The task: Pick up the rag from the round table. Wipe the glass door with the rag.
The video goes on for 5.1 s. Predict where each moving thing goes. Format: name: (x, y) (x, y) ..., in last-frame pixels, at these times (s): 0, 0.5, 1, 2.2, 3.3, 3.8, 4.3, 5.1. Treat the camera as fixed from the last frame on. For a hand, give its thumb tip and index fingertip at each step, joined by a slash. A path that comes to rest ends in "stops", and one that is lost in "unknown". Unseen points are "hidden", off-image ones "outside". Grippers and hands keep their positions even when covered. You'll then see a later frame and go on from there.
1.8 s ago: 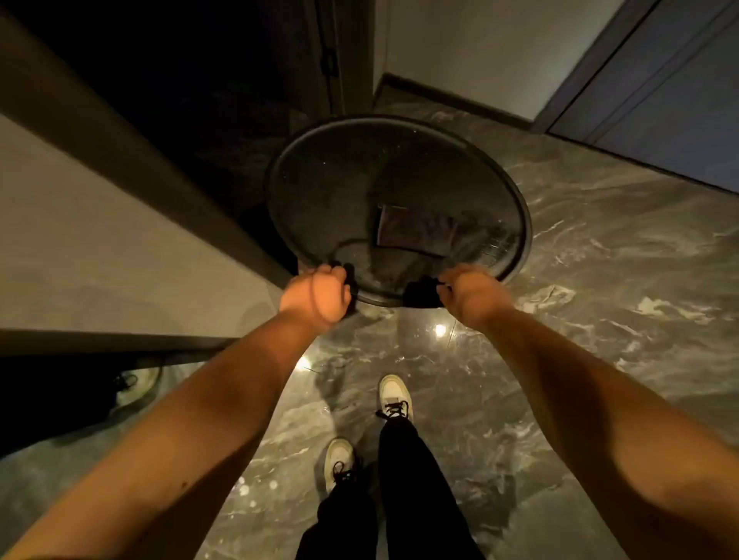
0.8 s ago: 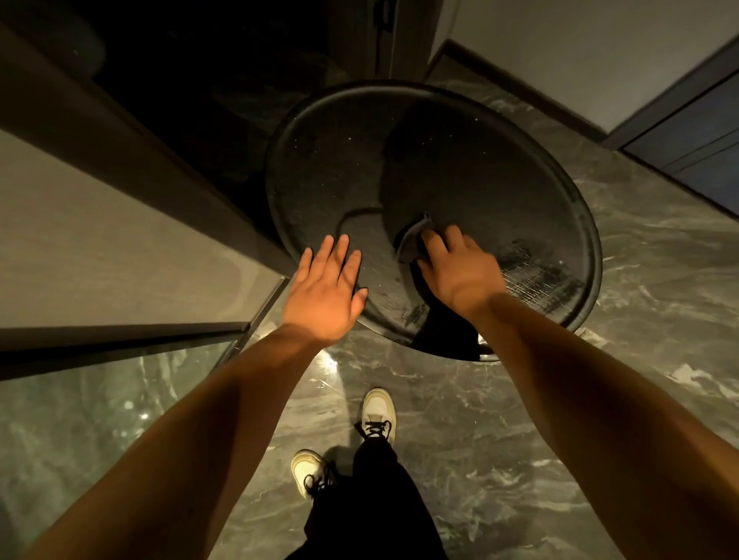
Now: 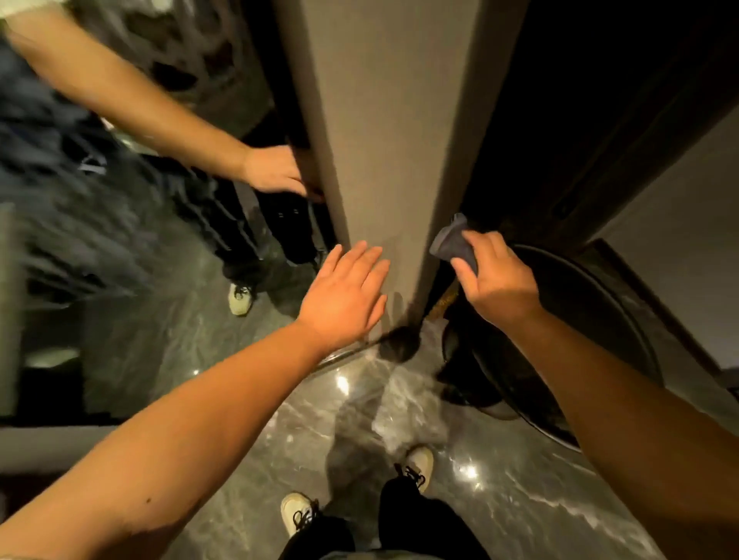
dark gray-purple rag: (457, 242) (108, 190) hidden hidden hidden hidden hidden hidden
left hand: (381, 297)/(378, 265) (53, 306)/(26, 252) unknown
right hand: (454, 256)/(465, 233) (116, 226)/(133, 166) unknown

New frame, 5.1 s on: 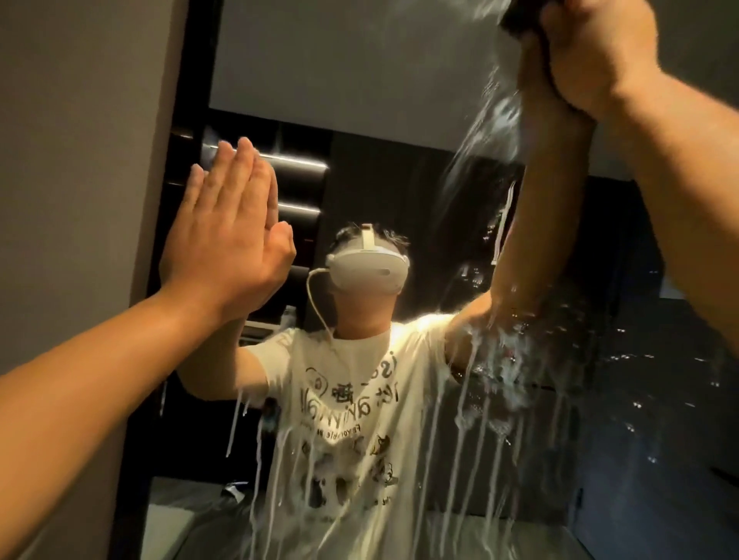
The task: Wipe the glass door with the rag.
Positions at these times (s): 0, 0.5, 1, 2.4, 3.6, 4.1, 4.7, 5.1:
dark gray-purple rag: (366, 321) (422, 382) (648, 51) (712, 62) (710, 363) outside (659, 41) (520, 229)
left hand: (280, 223)/(257, 153) (295, 224)/(270, 154) (371, 236)/(349, 169) (477, 273)/(459, 210) (485, 275)/(460, 213) (484, 279)/(458, 218) (479, 276)/(460, 214) (423, 279)/(407, 214)

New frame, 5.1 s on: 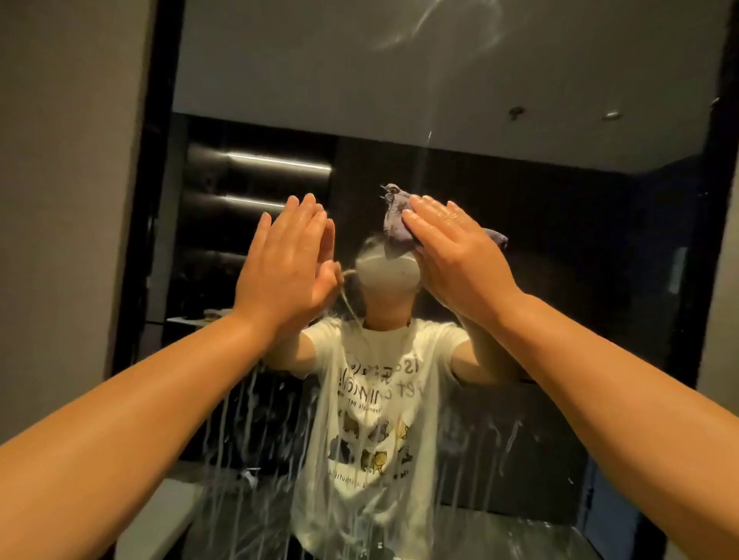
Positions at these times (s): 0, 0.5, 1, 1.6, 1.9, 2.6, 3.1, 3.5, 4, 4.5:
dark gray-purple rag: (416, 222) (298, 304) (239, 178) (220, 455) (200, 194) (284, 288) (289, 491) (319, 371) (348, 449) (409, 349)
left hand: (328, 262)/(319, 211) (146, 348)/(129, 294) (145, 362)/(133, 317) (141, 365)/(135, 318) (139, 363)/(131, 320) (196, 392)/(181, 339) (213, 387)/(193, 338) (213, 391)/(197, 338) (277, 385)/(266, 333) (317, 411)/(308, 357)
right hand: (423, 252)/(408, 213) (317, 329)/(296, 290) (234, 186)/(205, 157) (221, 484)/(191, 461) (198, 201)/(148, 167) (292, 305)/(284, 270) (284, 516)/(261, 495) (330, 390)/(323, 362) (355, 458)/(339, 434) (423, 371)/(418, 341)

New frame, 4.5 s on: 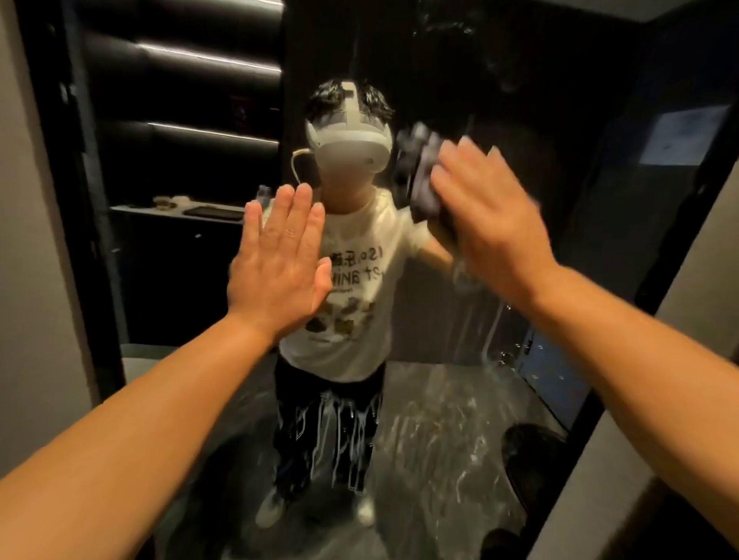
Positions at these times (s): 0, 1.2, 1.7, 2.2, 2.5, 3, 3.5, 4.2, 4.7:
dark gray-purple rag: (433, 179) outside (460, 331) (531, 121) (496, 363) (620, 140) (526, 412) (560, 370) (378, 392)
left hand: (327, 258)/(312, 195) (381, 271)/(373, 211) (377, 269)/(366, 212) (418, 270)/(411, 213) (419, 269)/(413, 211) (439, 280)/(438, 221) (438, 279)/(434, 222) (436, 279)/(435, 224) (253, 359)/(250, 299)
right hand: (447, 204)/(445, 167) (465, 11)/outside (451, 353)/(425, 339) (539, 147)/(533, 114) (495, 373)/(473, 361) (637, 156)/(635, 129) (534, 423)/(515, 398) (570, 394)/(564, 365) (399, 403)/(377, 376)

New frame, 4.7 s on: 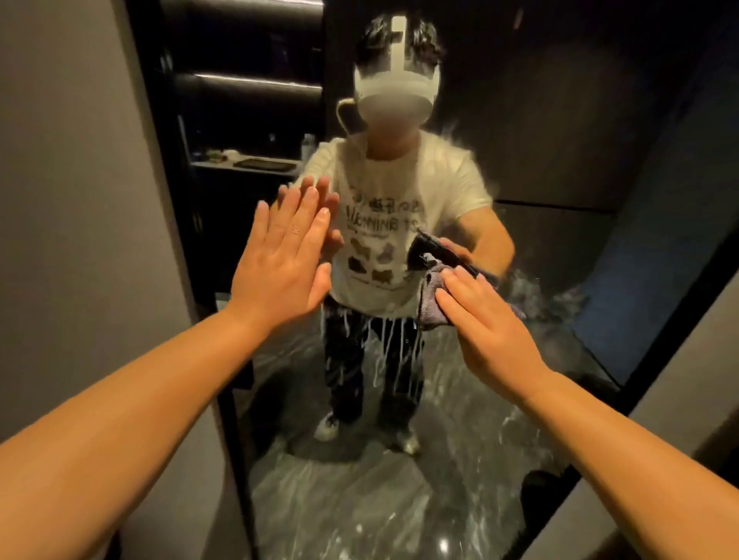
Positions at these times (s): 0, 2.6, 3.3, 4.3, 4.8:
dark gray-purple rag: (441, 296) (261, 221) (375, 312) (494, 234) (401, 419)
left hand: (322, 262)/(318, 204) (217, 328)/(194, 296) (222, 328)/(199, 295) (311, 357)/(293, 318) (324, 370)/(319, 345)
right hand: (463, 306)/(441, 282) (260, 236)/(236, 207) (353, 329)/(327, 313) (500, 242)/(506, 202) (407, 426)/(387, 417)

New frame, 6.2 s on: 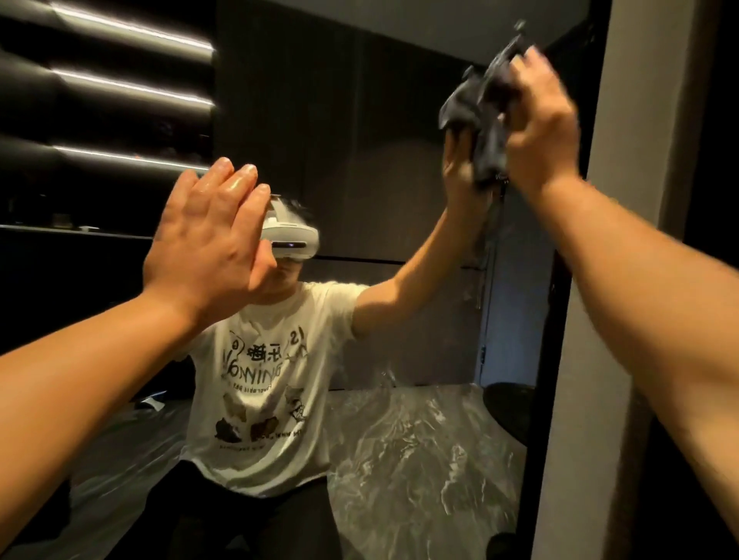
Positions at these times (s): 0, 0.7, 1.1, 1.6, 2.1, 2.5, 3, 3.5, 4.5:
dark gray-purple rag: (499, 104) (434, 339) (553, 160) (397, 377) (356, 439) (307, 233) (283, 434) (202, 449) (105, 382)
left hand: (264, 243)/(252, 185) (280, 259)/(268, 200) (281, 257)/(269, 196) (284, 259)/(273, 197) (280, 269)/(271, 205) (240, 302)/(236, 237) (150, 291)/(144, 226) (80, 290)/(71, 223) outside
right hand: (513, 109)/(517, 64) (443, 346)/(435, 316) (560, 185)/(567, 151) (405, 402)/(402, 363) (367, 458)/(345, 438) (325, 263)/(312, 227) (293, 442)/(259, 424) (220, 466)/(183, 447) (151, 396)/(107, 372)

